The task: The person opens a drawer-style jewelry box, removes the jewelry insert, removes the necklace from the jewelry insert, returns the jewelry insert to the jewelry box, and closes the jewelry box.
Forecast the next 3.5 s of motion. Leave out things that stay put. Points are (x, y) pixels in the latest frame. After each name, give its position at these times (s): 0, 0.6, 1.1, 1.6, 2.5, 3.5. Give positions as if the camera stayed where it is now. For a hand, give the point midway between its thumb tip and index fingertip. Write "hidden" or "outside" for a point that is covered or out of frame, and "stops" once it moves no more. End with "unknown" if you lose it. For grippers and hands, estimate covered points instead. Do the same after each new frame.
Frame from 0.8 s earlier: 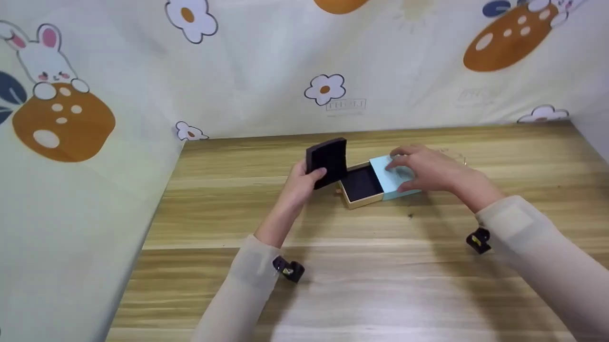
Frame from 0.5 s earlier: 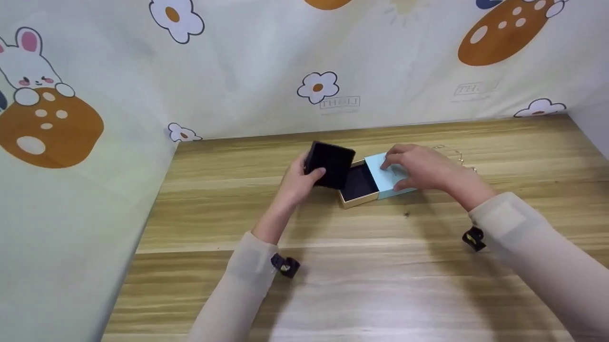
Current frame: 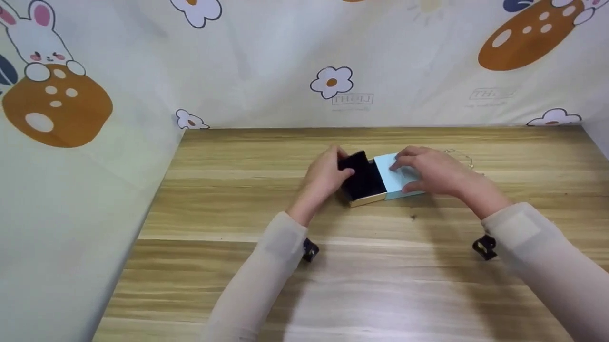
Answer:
black jewelry insert: (360, 175) (364, 177) (367, 180) (369, 181) (366, 179) (376, 176)
gold jewelry box drawer: (365, 188) (365, 188) (365, 188) (365, 188) (366, 183) (376, 182)
left hand: (344, 166) (347, 175) (349, 188) (356, 188) (350, 184) (366, 166)

